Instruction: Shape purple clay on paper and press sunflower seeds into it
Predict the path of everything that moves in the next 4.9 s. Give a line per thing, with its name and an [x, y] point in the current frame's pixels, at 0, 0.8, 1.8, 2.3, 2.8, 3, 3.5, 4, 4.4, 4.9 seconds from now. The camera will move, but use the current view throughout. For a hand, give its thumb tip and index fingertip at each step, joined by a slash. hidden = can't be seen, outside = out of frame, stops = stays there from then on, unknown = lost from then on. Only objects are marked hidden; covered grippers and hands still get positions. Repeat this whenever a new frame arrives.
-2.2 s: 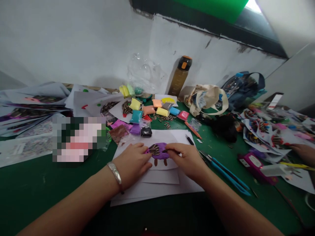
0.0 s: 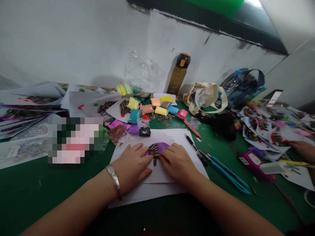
striped sunflower seed: hidden hidden hidden hidden [166, 117] [162, 136] [157, 142] [155, 145] hidden hidden
left hand: [149, 169]/[152, 162] [150, 167]/[152, 162] [150, 167]/[152, 162] [149, 167]/[149, 163] [151, 165]/[150, 163] [150, 159]/[149, 159] [152, 158]/[154, 150] stops
right hand: [160, 157]/[161, 161] [160, 157]/[162, 161] [167, 146]/[166, 151] [167, 119]/[165, 121] [169, 120]/[167, 121] [165, 137]/[161, 136] [161, 141]/[158, 145] [159, 142]/[158, 147] [160, 141]/[158, 139] [159, 142]/[158, 147]

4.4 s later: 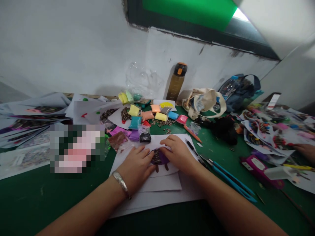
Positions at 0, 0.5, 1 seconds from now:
right hand: [161, 147]/[159, 145] [160, 148]/[160, 153] [171, 131]/[168, 134]

